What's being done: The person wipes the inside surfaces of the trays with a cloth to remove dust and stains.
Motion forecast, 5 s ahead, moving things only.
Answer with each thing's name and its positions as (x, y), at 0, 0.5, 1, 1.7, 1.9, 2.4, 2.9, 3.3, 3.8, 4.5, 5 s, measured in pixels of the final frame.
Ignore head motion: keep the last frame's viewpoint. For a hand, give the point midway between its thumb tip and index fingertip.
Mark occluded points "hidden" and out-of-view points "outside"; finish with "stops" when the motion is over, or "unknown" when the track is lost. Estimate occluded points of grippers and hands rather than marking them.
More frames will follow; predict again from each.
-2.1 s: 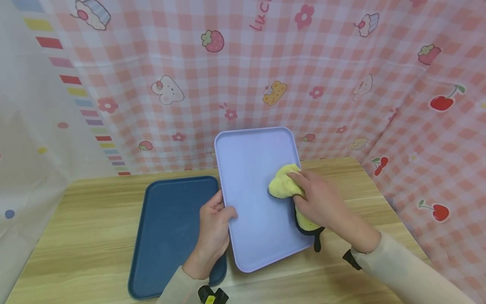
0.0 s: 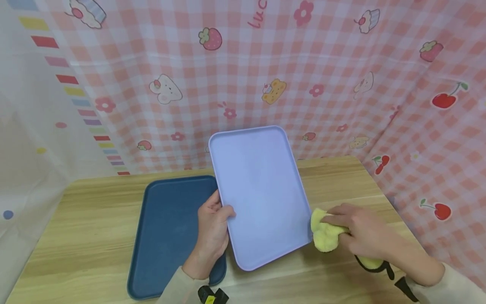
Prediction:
lavender plastic tray: (260, 197) (267, 204) (271, 217) (271, 219) (271, 219) (274, 219) (284, 221) stops
yellow cleaning cloth: (339, 236) (356, 213) stops
left hand: (232, 196) (236, 199) (242, 207) (244, 209) (245, 209) (248, 211) (252, 221) (251, 222) (250, 224) (244, 212) (197, 203)
right hand: (327, 224) (345, 200) (350, 199) stops

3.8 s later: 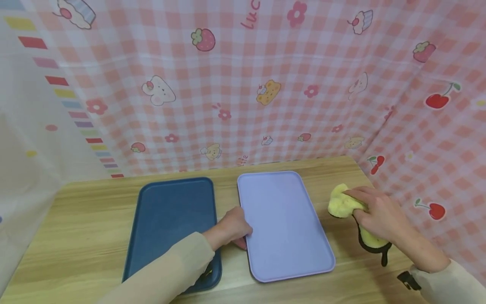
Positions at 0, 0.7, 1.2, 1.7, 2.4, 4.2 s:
dark blue plastic tray: (174, 236) (174, 236) (174, 236) (174, 236) (174, 236) (190, 211)
yellow cleaning cloth: (355, 213) (356, 214) (354, 214) (355, 214) (356, 216) (355, 194)
left hand: (245, 225) (239, 213) (192, 205) (145, 215) (136, 234) (161, 206)
right hand: (344, 198) (345, 199) (344, 199) (344, 199) (345, 201) (348, 180)

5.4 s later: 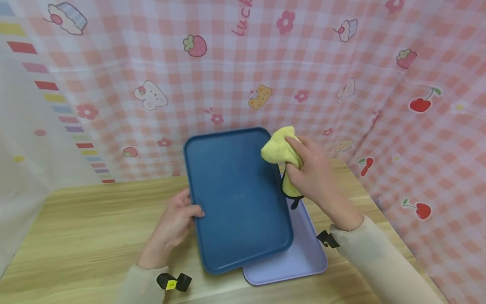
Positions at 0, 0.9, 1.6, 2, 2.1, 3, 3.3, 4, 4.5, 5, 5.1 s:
dark blue plastic tray: (238, 198) (245, 202) (245, 202) (246, 203) (247, 204) (246, 200) (244, 199) (242, 195) stops
yellow cleaning cloth: (284, 157) (258, 155) (235, 159) (223, 163) (220, 165) (215, 176) (227, 173) (255, 165) (257, 168) (251, 172) (247, 175)
right hand: (285, 149) (259, 146) (235, 151) (220, 156) (217, 158) (210, 174) (224, 169) (254, 156) (258, 158) (251, 164) (247, 166)

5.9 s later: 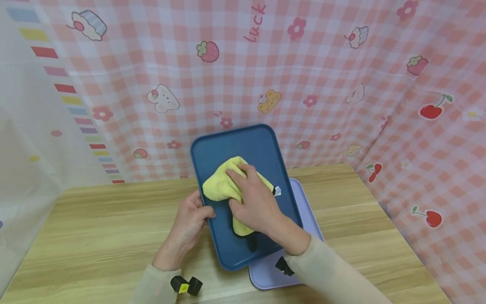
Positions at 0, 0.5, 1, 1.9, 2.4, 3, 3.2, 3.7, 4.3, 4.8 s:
yellow cleaning cloth: (232, 187) (224, 191) (223, 196) (252, 193) (266, 187) (269, 193) (264, 197) (246, 207) (233, 218) (237, 221)
right hand: (229, 183) (220, 189) (220, 195) (248, 193) (262, 182) (268, 185) (263, 189) (245, 201) (229, 218) (232, 226)

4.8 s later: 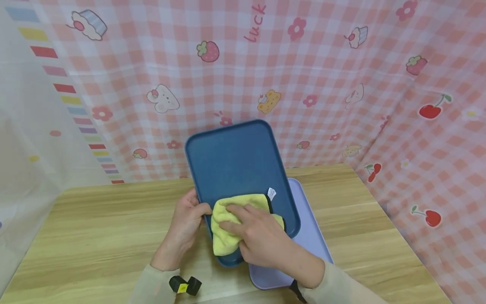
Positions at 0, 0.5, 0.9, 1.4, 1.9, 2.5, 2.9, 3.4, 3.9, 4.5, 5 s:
yellow cleaning cloth: (238, 221) (253, 217) (269, 211) (284, 215) (293, 228) (285, 237) (268, 243) (243, 249) (235, 235) (240, 215) (237, 198)
right hand: (232, 226) (247, 221) (263, 212) (278, 210) (285, 221) (278, 234) (263, 243) (239, 254) (230, 238) (234, 215) (232, 198)

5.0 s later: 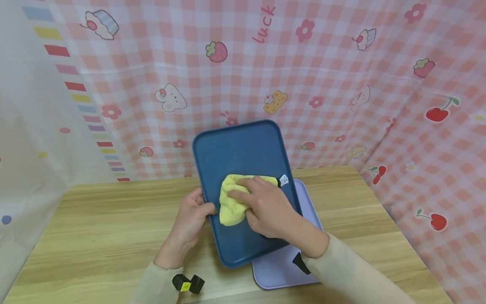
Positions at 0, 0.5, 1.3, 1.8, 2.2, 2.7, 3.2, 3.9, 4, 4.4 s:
yellow cleaning cloth: (242, 198) (234, 191) (225, 173) (226, 158) (241, 154) (248, 158) (248, 176) (252, 204) (254, 208) (258, 223)
right hand: (238, 197) (229, 189) (220, 170) (222, 155) (235, 150) (242, 154) (241, 174) (245, 203) (247, 208) (253, 224)

